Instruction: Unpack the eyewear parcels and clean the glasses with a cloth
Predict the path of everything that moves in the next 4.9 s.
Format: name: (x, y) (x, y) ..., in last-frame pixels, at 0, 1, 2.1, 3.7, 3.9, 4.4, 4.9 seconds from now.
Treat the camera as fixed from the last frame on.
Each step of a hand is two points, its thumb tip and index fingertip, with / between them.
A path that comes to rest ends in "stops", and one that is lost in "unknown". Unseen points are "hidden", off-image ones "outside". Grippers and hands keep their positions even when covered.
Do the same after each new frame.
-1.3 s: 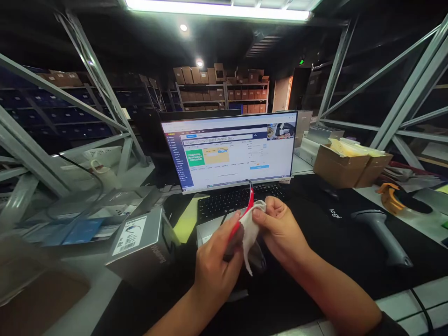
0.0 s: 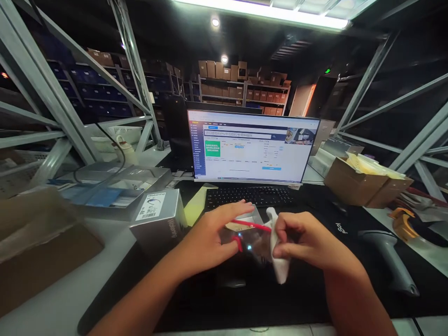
red-framed glasses: (250, 236) (248, 238) (236, 207) (259, 220) (259, 209) (258, 211) (264, 206)
white cleaning cloth: (278, 247) (271, 247) (295, 192) (266, 240) (259, 228) (261, 239) (242, 246)
left hand: (238, 235)/(255, 212) (239, 232)/(250, 226) (218, 214)/(218, 209) (259, 242)/(257, 211) (247, 237)/(250, 207) (254, 239)/(255, 205) unknown
right hand: (271, 249)/(287, 246) (261, 247)/(292, 242) (309, 179)/(313, 191) (266, 225)/(292, 235) (268, 214)/(286, 232) (265, 222)/(287, 229) (249, 228)/(272, 244)

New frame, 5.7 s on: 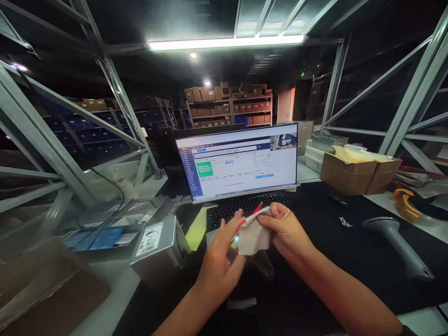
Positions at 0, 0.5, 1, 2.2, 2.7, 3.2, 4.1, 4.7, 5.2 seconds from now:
red-framed glasses: (246, 222) (242, 237) (249, 252) (238, 257) (242, 257) (235, 250) (244, 251) (242, 199) (255, 210)
white cleaning cloth: (253, 234) (306, 199) (284, 234) (263, 262) (269, 261) (247, 259) (266, 257) (250, 228) (250, 246)
left hand: (237, 248)/(243, 217) (225, 256)/(247, 225) (230, 269)/(255, 233) (226, 252)/(239, 242) (230, 253)/(242, 245) (231, 246)/(242, 240) (231, 249)/(241, 238) (226, 245)/(226, 219) (247, 248)/(248, 235)
right hand: (259, 215)/(281, 219) (310, 196)/(333, 205) (283, 228)/(306, 230) (262, 273)/(284, 254) (266, 272)/(289, 256) (242, 261)/(264, 253) (262, 264)/(281, 252) (250, 225)/(265, 227) (251, 241)/(277, 253)

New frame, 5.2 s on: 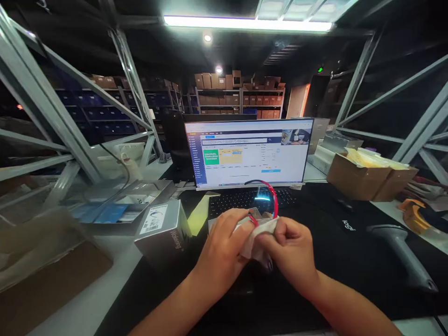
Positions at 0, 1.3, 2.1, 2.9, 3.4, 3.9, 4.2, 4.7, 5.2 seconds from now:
red-framed glasses: (265, 202) (269, 245) (265, 250) (259, 257) (255, 247) (251, 247) (256, 251) (264, 256) (267, 251)
white cleaning cloth: (256, 236) (288, 214) (307, 203) (270, 253) (269, 241) (265, 251) (266, 251) (300, 223) (296, 217)
left hand: (253, 239)/(256, 226) (255, 244)/(259, 246) (240, 249)/(246, 256) (255, 245)/(249, 253) (249, 240)/(243, 242) (256, 249)/(250, 256) (253, 247)/(251, 250) (243, 250)/(244, 257) (244, 245)/(243, 257)
right hand: (258, 232)/(284, 247) (288, 188)/(294, 201) (301, 186)/(309, 169) (273, 254)/(277, 250) (275, 248)/(281, 248) (261, 263)/(274, 256) (269, 260)/(289, 252) (303, 231)/(322, 217) (306, 228)/(316, 217)

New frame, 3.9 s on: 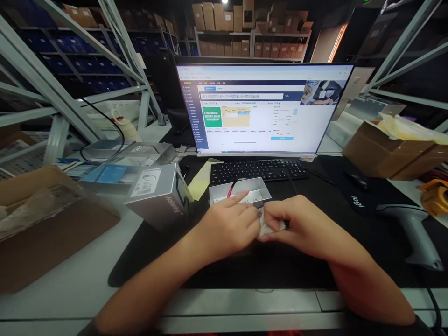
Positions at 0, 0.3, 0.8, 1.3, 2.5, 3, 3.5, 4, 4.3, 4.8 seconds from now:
red-framed glasses: (253, 220) (259, 226) (268, 234) (273, 231) (258, 234) (263, 224) (256, 211) (238, 180) (244, 169) (258, 171)
white cleaning cloth: (269, 226) (270, 227) (319, 200) (316, 194) (265, 238) (307, 200) (303, 182) (275, 177) (246, 211) (255, 203)
left hand: (259, 222)/(251, 229) (256, 222)/(253, 224) (244, 224)/(244, 233) (245, 220)/(244, 234) (255, 226)/(252, 234) (241, 219)/(244, 224) (231, 212)/(234, 218) (229, 193)/(229, 193) (243, 198)/(234, 191) (256, 209)/(249, 193)
right hand: (263, 237)/(279, 232) (273, 236)/(299, 231) (324, 211)/(347, 195) (335, 211)/(341, 195) (261, 242)/(285, 235) (309, 208)/(335, 197) (313, 159)/(305, 163) (282, 166)/(276, 180) (253, 218)/(238, 228) (251, 207)/(254, 212)

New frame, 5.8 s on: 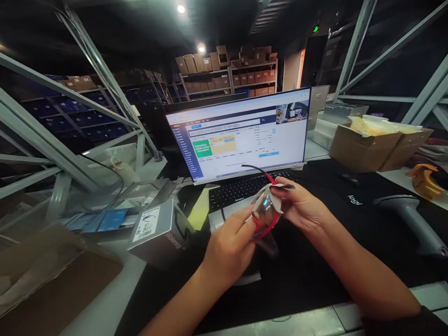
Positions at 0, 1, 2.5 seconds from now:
red-framed glasses: (266, 210) (254, 192) (251, 234)
white cleaning cloth: (268, 200) (254, 216) (274, 237)
left hand: (247, 233)/(266, 217) (241, 228)/(241, 209) (237, 231)/(240, 219)
right hand: (270, 189)/(280, 184) (264, 202)/(281, 195) (276, 244)/(302, 220)

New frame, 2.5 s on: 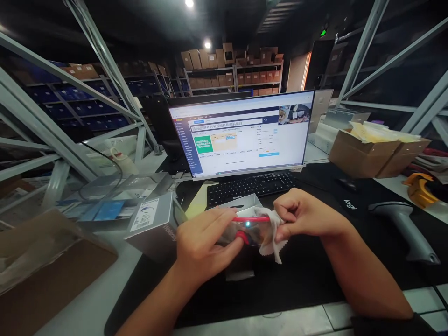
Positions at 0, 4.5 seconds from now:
white cleaning cloth: (271, 233) (313, 204)

